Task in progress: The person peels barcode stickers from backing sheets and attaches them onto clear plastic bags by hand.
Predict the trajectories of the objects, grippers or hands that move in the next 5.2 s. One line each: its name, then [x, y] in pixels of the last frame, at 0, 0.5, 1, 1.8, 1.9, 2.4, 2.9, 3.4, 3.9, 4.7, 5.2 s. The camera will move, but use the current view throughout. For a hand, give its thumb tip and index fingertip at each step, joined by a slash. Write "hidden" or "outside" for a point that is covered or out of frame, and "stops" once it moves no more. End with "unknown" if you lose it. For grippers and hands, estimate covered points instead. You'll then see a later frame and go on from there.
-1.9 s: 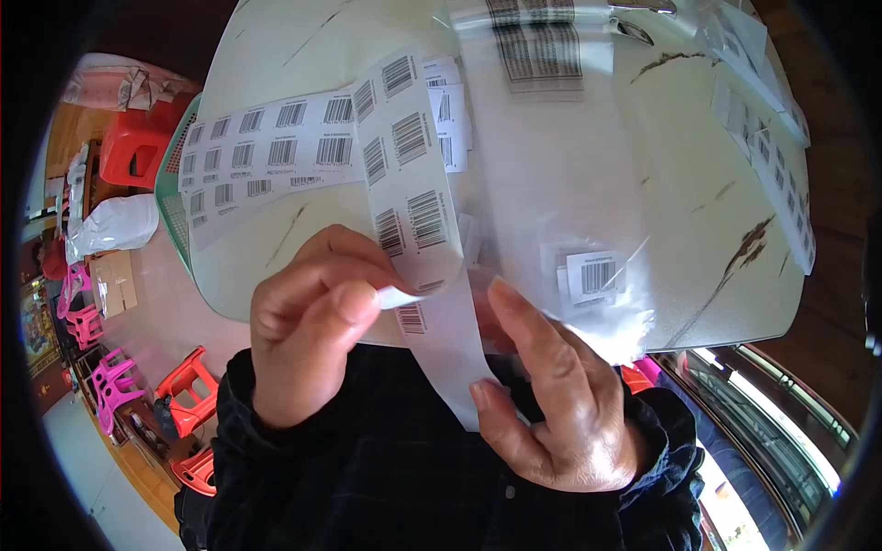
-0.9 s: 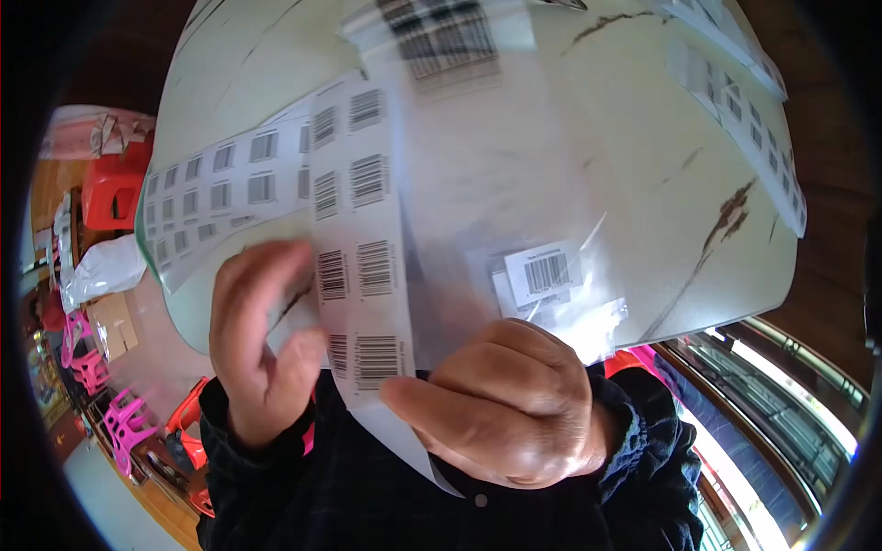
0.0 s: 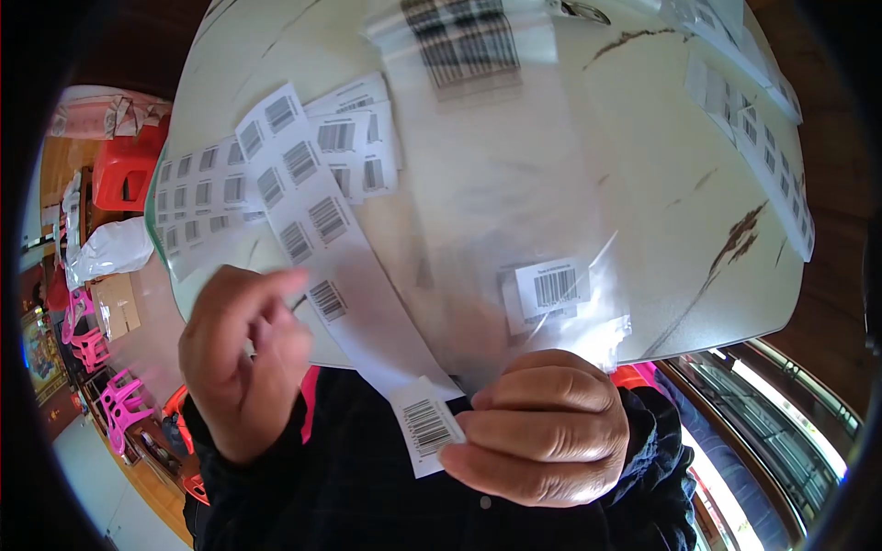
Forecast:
white barcode sticker: [427, 427] [481, 458] [504, 348] [542, 299] [540, 299] [536, 298] [526, 300] [530, 293] [536, 301] stops
left hand: [308, 304]/[305, 252] [431, 450]/[438, 433] [424, 373]/[443, 344] [485, 332]/[491, 308] [483, 331]/[489, 307] [491, 345]/[494, 308] [474, 370]/[505, 288] [504, 315]/[539, 290] [499, 321]/[496, 265] [429, 364]/[425, 312] [359, 339]/[340, 292]
right hand: [447, 449]/[441, 452] [501, 456]/[505, 441] [523, 361]/[535, 334] [527, 365]/[537, 357] [527, 366]/[537, 358] [548, 343]/[536, 321] [542, 345]/[536, 323] [542, 346]/[538, 320] [519, 368]/[538, 294] [535, 362]/[563, 268] outside

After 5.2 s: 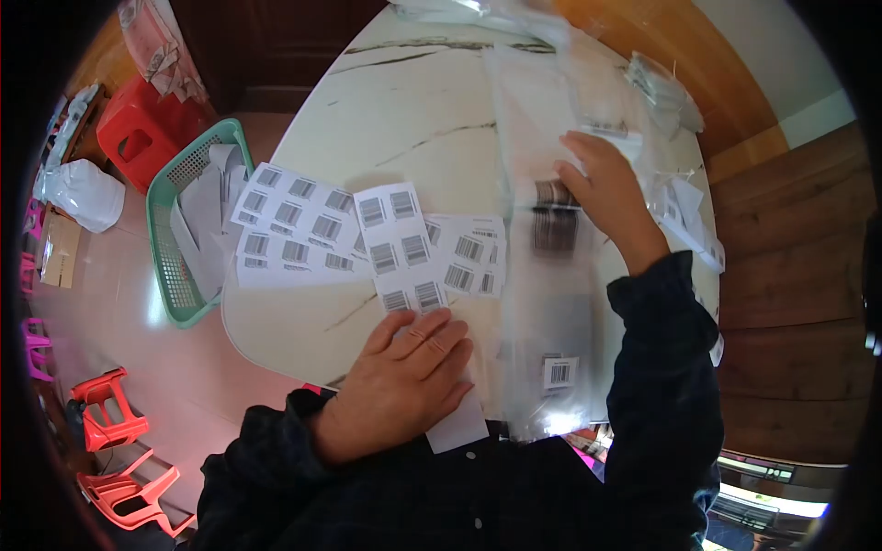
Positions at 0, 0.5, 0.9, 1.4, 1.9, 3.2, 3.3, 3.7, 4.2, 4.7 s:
clear plastic bag with printed warning: [535, 121] [537, 124] [544, 137] [578, 274] [563, 298] [569, 330] [567, 329] [558, 329] [543, 323] [544, 323]
left hand: [457, 384]/[465, 348] [460, 385]/[467, 351] [463, 384]/[466, 351] [480, 383]/[506, 334] [552, 341]/[578, 314] [546, 400]/[567, 400] [546, 403]/[566, 403] [540, 407]/[555, 408] [526, 404]/[542, 404] [472, 414]/[486, 400]
right hand: [563, 167]/[566, 147] [558, 155]/[559, 157] [596, 171]/[587, 158] [647, 314]/[654, 303] [619, 335]/[622, 328] [600, 391]/[584, 354] [601, 392]/[587, 353] [590, 402]/[608, 347] [620, 399]/[635, 368] [551, 411]/[562, 403]

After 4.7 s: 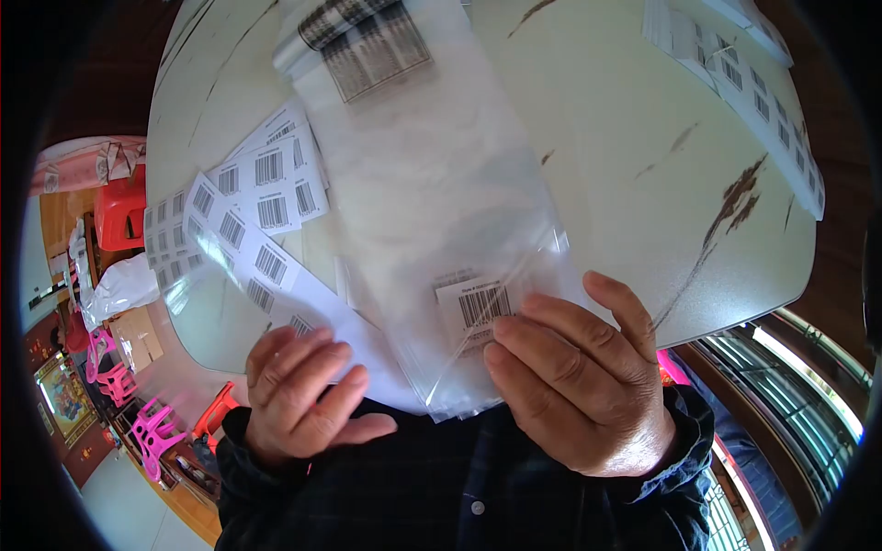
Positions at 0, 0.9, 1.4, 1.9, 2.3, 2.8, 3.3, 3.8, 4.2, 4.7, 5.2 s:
long barcode sticker backing strip: [280, 292] [300, 376] [317, 374] [314, 372] [319, 361] [326, 356] [310, 356] [287, 287] stops
white barcode sticker: [302, 326] [290, 400] [308, 434] [301, 420] [299, 409] [301, 406] [253, 413] [213, 407] [286, 430] [361, 428] [389, 450]
white barcode sticker: [271, 264] [270, 319] [309, 336] [306, 335] [312, 321] [322, 319] [313, 329] [285, 258] stops
left hand: [368, 383]/[365, 370] [331, 442]/[334, 451] [352, 480]/[336, 473] [347, 449]/[313, 427] [328, 424]/[304, 408] [311, 425]/[307, 409] [221, 417]/[250, 418] [170, 424]/[203, 398] [282, 491]/[268, 431] [352, 455]/[316, 380] [348, 429]/[343, 425]
right hand: [500, 365]/[499, 361] [420, 509]/[388, 427] [372, 469]/[334, 418] [353, 452]/[321, 409] [342, 448]/[320, 404] [344, 455]/[317, 405] [338, 457]/[312, 394] [314, 460]/[300, 358] [336, 502]/[286, 413] [388, 491]/[345, 401] [425, 482]/[366, 429]

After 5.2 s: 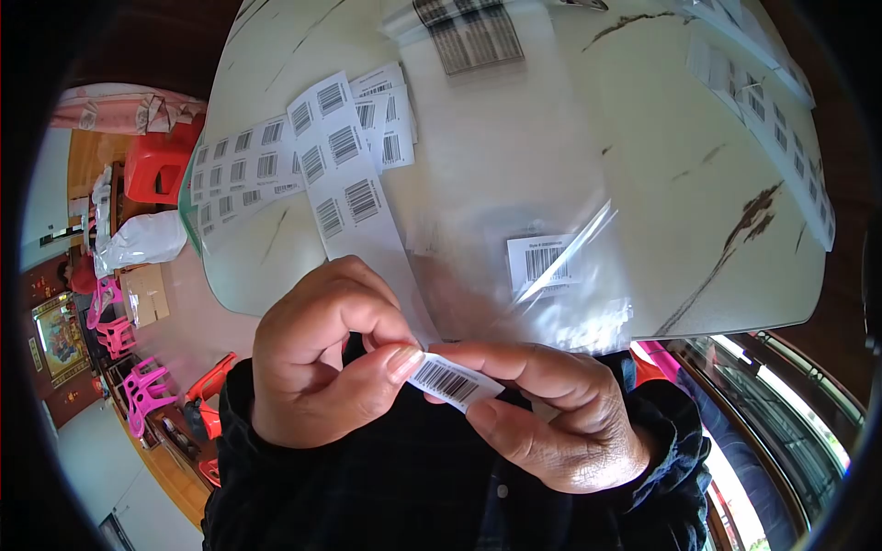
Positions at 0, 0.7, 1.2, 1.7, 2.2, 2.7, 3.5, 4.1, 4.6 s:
white barcode sticker: [449, 382] [451, 347] [513, 338] [511, 346] [555, 269] [553, 259] [536, 262] stops
clear plastic bag with printed warning: [513, 179] [513, 177] [520, 183] [515, 183] [512, 157] stops
left hand: [408, 358]/[410, 348] [381, 339]/[384, 332] [424, 346]/[436, 335] [412, 355]/[435, 332] [469, 309]/[495, 271] [470, 295]/[489, 265] [478, 343]/[491, 264] [472, 303]/[506, 243] [447, 326]/[450, 287]
right hand: [476, 424]/[432, 355] [570, 307]/[567, 285] [563, 318]/[572, 311] [560, 314]/[564, 314] [538, 344]/[557, 330] [543, 344]/[559, 325] [554, 311]/[543, 287] [563, 328]/[565, 297] [521, 331]/[542, 260]

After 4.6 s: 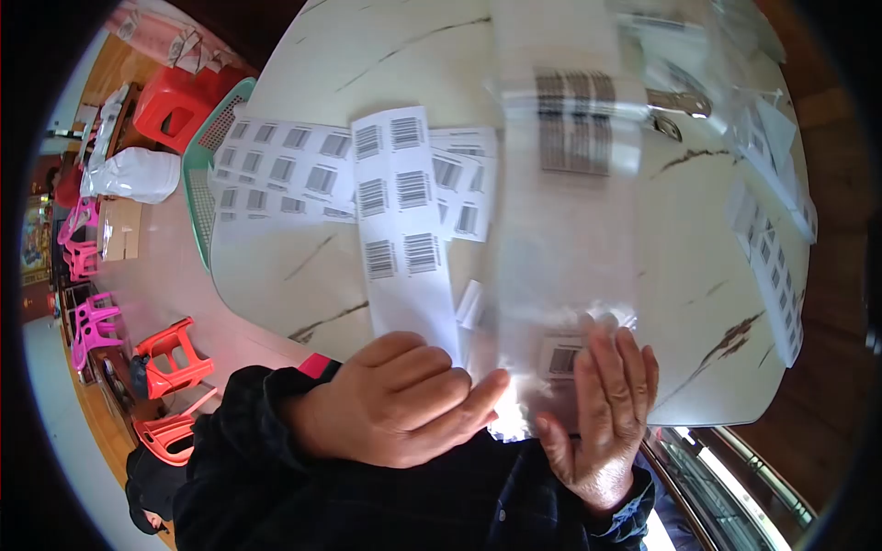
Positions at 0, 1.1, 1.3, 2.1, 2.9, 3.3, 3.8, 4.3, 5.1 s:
long barcode sticker backing strip: [405, 273] [390, 332] [381, 345] [386, 358] [368, 338] [361, 277] [372, 247] stops
white barcode sticker: [422, 252] [418, 314] [406, 329] [399, 361] [326, 265] [319, 303] [385, 321] [391, 314] hidden
clear plastic bag with printed warning: [558, 28] [558, 28] [558, 28] [558, 28] [558, 28] [558, 28] [558, 28] [544, 7] [547, 32]
left hand: [474, 392]/[495, 366] [361, 429]/[358, 409] [356, 403]/[347, 374] [354, 383]/[350, 383] [251, 269]/[259, 279] [282, 325]/[279, 318] [347, 326]/[344, 317] [344, 322]/[345, 314] unknown
right hand: [538, 409]/[570, 356] [381, 403]/[375, 351] [378, 415]/[359, 369] [385, 421]/[356, 395] [384, 388]/[370, 362] [352, 340]/[358, 286] [597, 136]/[614, 71] [572, 47]/[585, 52] [599, 203]/[589, 177]

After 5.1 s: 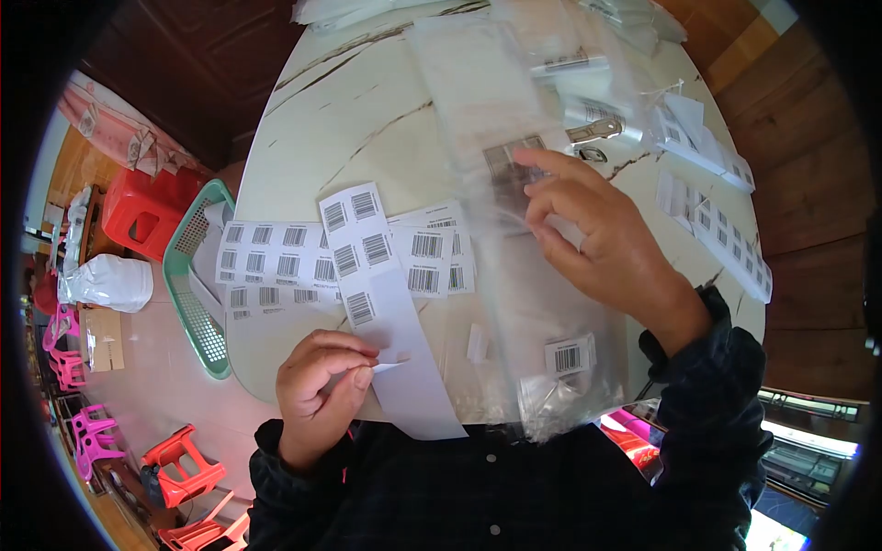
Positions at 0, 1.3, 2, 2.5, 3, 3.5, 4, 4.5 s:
white barcode sticker: hidden [390, 356] [390, 353] [388, 352] [371, 398] [419, 419] [448, 422] [499, 422]
clear plastic bag with printed warning: [482, 110] [503, 152] [632, 207] [584, 280] [550, 305] [538, 309] [567, 322] [564, 314]
right hand: [551, 236]/[539, 220] [535, 258]/[537, 223] [614, 282]/[606, 247] [595, 353]/[578, 293] [583, 389]/[569, 336] [570, 337]/[553, 306] [592, 409]/[597, 412] [590, 417]/[596, 416]

